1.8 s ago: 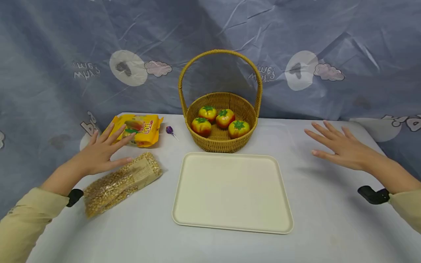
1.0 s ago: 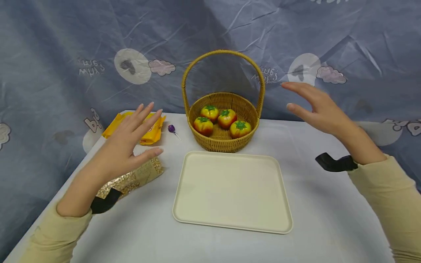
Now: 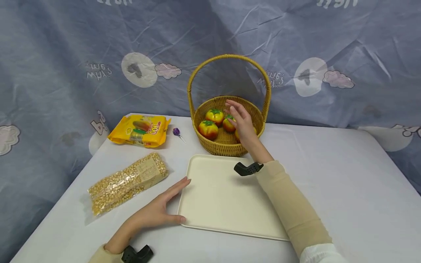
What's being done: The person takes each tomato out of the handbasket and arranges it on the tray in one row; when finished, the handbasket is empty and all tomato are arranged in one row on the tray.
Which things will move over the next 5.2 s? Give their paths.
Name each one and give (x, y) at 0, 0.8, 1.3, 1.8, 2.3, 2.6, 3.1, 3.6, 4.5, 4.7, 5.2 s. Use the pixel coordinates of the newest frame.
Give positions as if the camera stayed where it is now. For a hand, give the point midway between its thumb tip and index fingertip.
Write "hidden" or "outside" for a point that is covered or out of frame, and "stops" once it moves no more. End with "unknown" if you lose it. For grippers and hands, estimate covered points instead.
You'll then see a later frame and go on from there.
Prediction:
red-yellow tomato: (209, 130) (209, 130) (207, 128) (211, 122) (206, 141) (199, 156) (197, 161) stops
right hand: (233, 103) (213, 121) (209, 127) (216, 118) (212, 137) (202, 155) (200, 163) (199, 163) (266, 105) (258, 109) (248, 126)

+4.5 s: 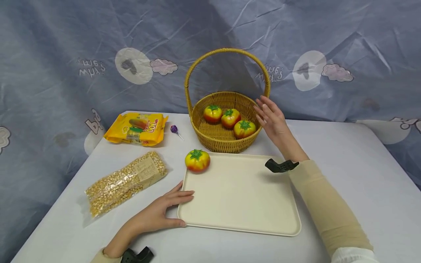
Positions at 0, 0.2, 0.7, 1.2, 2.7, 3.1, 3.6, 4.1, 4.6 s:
red-yellow tomato: (245, 129) (245, 129) (245, 129) (242, 131) (236, 160) (228, 164) stops
right hand: (266, 100) (257, 105) (247, 122) (239, 131) (240, 154) (231, 157) (233, 156) (246, 151) (244, 105)

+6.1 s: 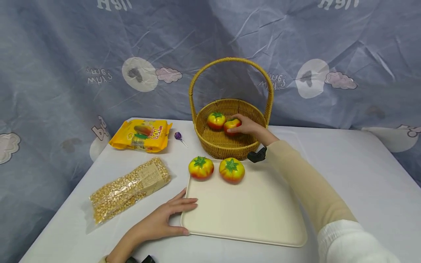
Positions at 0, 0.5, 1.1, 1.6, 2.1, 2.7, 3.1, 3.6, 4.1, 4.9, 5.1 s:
red-yellow tomato: (233, 127) (234, 123) (260, 130) (266, 156) (260, 166) (256, 169) stops
right hand: (234, 124) (234, 121) (264, 126) (270, 155) (263, 166) (259, 169) (259, 169) (253, 133) (227, 91) (222, 106) (220, 112)

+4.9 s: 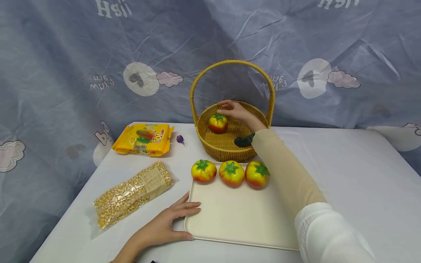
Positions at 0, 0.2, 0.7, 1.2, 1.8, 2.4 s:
red-yellow tomato: (218, 123) (218, 122) (218, 123) (221, 111) (283, 141) (285, 171)
right hand: (223, 108) (221, 114) (219, 122) (223, 110) (288, 139) (290, 170)

